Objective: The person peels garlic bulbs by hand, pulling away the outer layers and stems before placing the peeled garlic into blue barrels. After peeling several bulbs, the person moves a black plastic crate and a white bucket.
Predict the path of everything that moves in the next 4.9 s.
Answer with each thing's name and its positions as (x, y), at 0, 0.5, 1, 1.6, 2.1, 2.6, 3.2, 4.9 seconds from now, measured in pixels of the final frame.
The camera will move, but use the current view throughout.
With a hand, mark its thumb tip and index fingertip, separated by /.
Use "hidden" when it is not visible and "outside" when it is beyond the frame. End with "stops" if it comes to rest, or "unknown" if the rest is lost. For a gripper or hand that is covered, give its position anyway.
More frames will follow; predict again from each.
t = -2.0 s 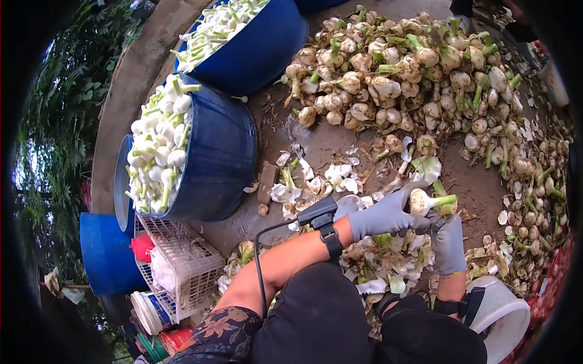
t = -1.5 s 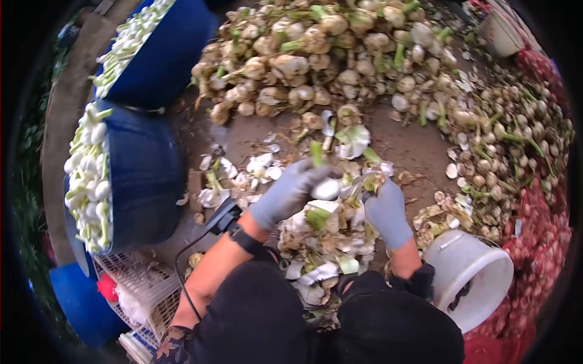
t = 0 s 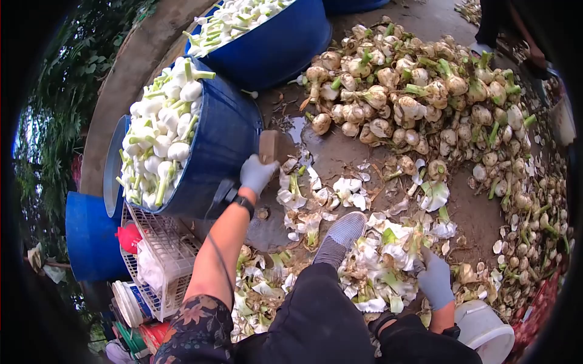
garlic bulb with green stem: hidden hidden hidden (434, 232) (429, 222) (426, 221) (428, 214) outside
small peeling knife: hidden hidden (478, 267) (449, 245) (445, 246) (441, 242) (430, 238) hidden
left hand: (277, 164)/(262, 162) (305, 222)/(300, 208) (304, 252)/(309, 240) (430, 248)/(450, 210) (437, 250)/(442, 209) (429, 238)/(437, 207) (435, 218)/(427, 197) (345, 59)/(352, 42)
right hand: (417, 263)/(422, 248) (416, 262)/(418, 249) (472, 280)/(479, 267) (445, 235)/(440, 225) (445, 238)/(444, 226) (442, 240)/(446, 221) (431, 232)/(439, 217) (470, 211)/(471, 199)

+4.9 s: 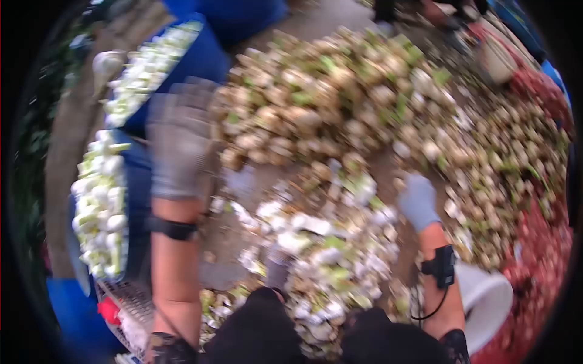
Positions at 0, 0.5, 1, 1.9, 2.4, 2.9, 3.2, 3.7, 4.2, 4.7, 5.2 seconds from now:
garlic bulb with green stem: hidden (343, 195) (342, 214) (335, 213) (307, 193) (297, 171) (152, 46) hidden hidden hidden hidden
garlic bulb with green stem: hidden hidden hidden (387, 191) (387, 191) (387, 191) (387, 191) (351, 210) (345, 213) (330, 217) (308, 209)
small peeling knife: hidden hidden hidden (351, 243) (379, 215) (399, 193) (408, 182) (392, 216) (369, 224) hidden hidden
left hand: (196, 112)/(203, 91) (354, 211)/(349, 185) (339, 214)/(351, 196) (348, 218)/(344, 216) (285, 179)/(308, 173) (273, 151)/(290, 149) (258, 107)/(283, 105) (356, 231)/(351, 193) (344, 217)/(351, 206) (325, 188)/(330, 194) (293, 187)/(320, 189)
right hand: (396, 191)/(394, 179) (363, 211)/(363, 193) (362, 218)/(356, 219) (352, 235)/(349, 220) (339, 319)/(319, 316) (319, 274)/(309, 269) (407, 198)/(404, 185) (382, 202)/(372, 192) (365, 212)/(360, 217) (342, 243)/(337, 232) (358, 264)/(345, 255)

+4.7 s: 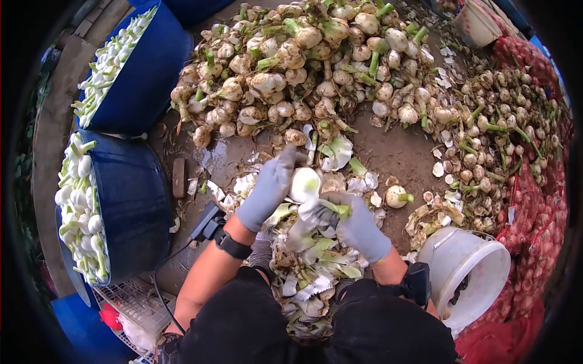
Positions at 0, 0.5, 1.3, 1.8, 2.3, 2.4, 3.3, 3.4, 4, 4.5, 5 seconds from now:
garlic bulb with green stem: (305, 185) (278, 179) (48, 239) hidden hidden hidden hidden hidden hidden hidden hidden
garlic bulb with green stem: (396, 197) (396, 197) (396, 197) (396, 197) (396, 197) (396, 197) (340, 193) (339, 191) (323, 187) (304, 197) (253, 153)
left hand: (295, 154)/(303, 161) (258, 156)/(290, 155) (72, 228)/(58, 220) (66, 212)/(69, 201) (126, 176)/(132, 150) (193, 187)/(202, 162) (321, 220)/(325, 180) (320, 218)/(323, 177) (315, 209)/(308, 170) (299, 187)/(302, 182) (216, 145)/(236, 133)
right hand: (321, 213)/(314, 201) (341, 234)/(327, 226) (315, 216)/(317, 218) (311, 217)/(314, 217) (366, 224)/(364, 212) (407, 206)/(409, 184) (340, 184)/(339, 207) (333, 184)/(333, 202) (326, 199)/(321, 189) (318, 210)/(318, 205) (329, 274)/(329, 268)

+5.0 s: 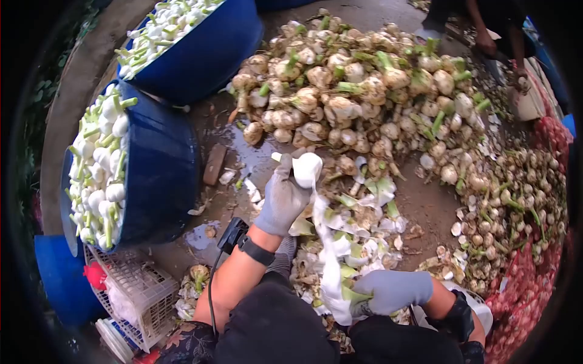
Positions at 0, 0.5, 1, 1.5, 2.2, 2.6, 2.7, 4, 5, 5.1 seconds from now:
garlic bulb with green stem: (306, 169) (141, 138) hidden hidden hidden hidden hidden hidden hidden hidden
garlic bulb with green stem: (252, 133) (252, 133) (280, 154) (314, 182) (325, 185) (312, 188) (315, 184) (317, 195) (308, 186) (302, 181)
small peeling knife: hidden hidden hidden hidden (351, 194) (335, 205) (342, 201) (335, 190) (359, 187) (359, 180)
left hand: (282, 155)/(305, 150) (118, 133)/(135, 123) (176, 173)/(174, 160) (300, 191)/(299, 159) (335, 197)/(321, 156) (311, 165)/(314, 162) (325, 188)/(314, 155) (326, 203)/(329, 197) (289, 186)/(288, 172) (285, 186)/(291, 171)
right hand: (360, 306)/(359, 300) (318, 204)/(314, 180) (253, 139)/(254, 140) (308, 163)/(302, 175) (341, 185)/(334, 183) (333, 196)/(326, 192) (340, 190)/(333, 187) (341, 192)/(335, 180) (360, 180)/(356, 176) (358, 176)/(354, 168)

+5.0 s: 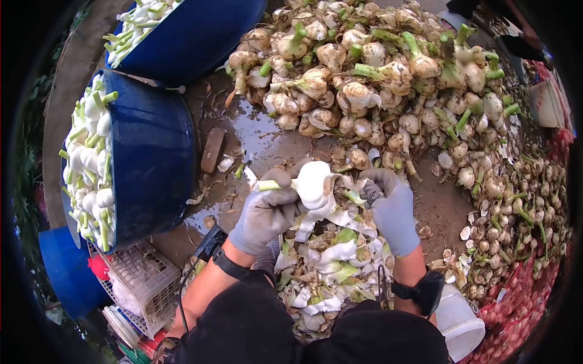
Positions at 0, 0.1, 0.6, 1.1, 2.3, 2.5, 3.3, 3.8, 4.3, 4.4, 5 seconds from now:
garlic bulb with green stem: (313, 184) (306, 175) (145, 142) hidden hidden hidden hidden hidden hidden hidden hidden
garlic bulb with green stem: hidden hidden hidden (309, 86) (324, 194) (317, 186) (315, 196) (259, 154) (76, 134) hidden hidden
small peeling knife: (371, 192) (372, 184) hidden hidden (357, 209) (351, 209) hidden hidden hidden (320, 249) hidden
left hand: (291, 193)/(290, 177) (286, 190)/(293, 171) (140, 176)/(145, 150) (295, 152)/(281, 115) (331, 220)/(326, 165) (314, 189)/(319, 162) (323, 213)/(328, 190) (235, 153)/(257, 137) (193, 226)/(203, 218) (235, 281)/(235, 272) (292, 319)/(296, 297)
right hand: (373, 184)/(369, 179) (372, 180)/(367, 170) (327, 194)/(317, 184) (323, 94)/(312, 84) (341, 191)/(334, 204) (339, 196)/(340, 194) (344, 213)/(341, 200) (343, 253)/(344, 247) (327, 243)/(326, 223) (318, 259)/(316, 242) (349, 267)/(344, 256)

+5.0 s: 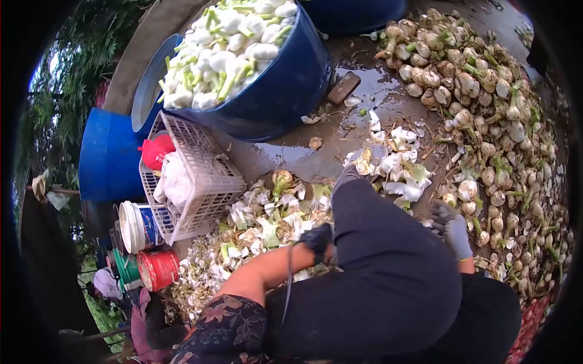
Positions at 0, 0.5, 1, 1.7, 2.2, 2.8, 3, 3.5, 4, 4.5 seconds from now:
garlic bulb with green stem: (282, 180) (282, 180) (297, 169) (463, 180) (470, 167) (475, 169) (474, 176) (453, 162) (424, 134) (452, 156)
left hand: (365, 258)/(378, 234) (245, 316)/(241, 316) (302, 167)/(298, 161) (472, 195)/(487, 167) (481, 184)/(489, 155) (485, 163)/(480, 139) (487, 177)/(488, 152) (465, 142)/(465, 154) (435, 131)/(437, 120) (467, 153)/(460, 142)
right hand: (442, 207)/(436, 202) (442, 217)/(438, 210) (444, 207)/(444, 197) (482, 187)/(470, 188) (491, 182)/(482, 181) (482, 181)/(482, 173) (468, 188)/(468, 179) (442, 209)/(445, 198) (438, 236)/(430, 213) (470, 164)/(471, 149)

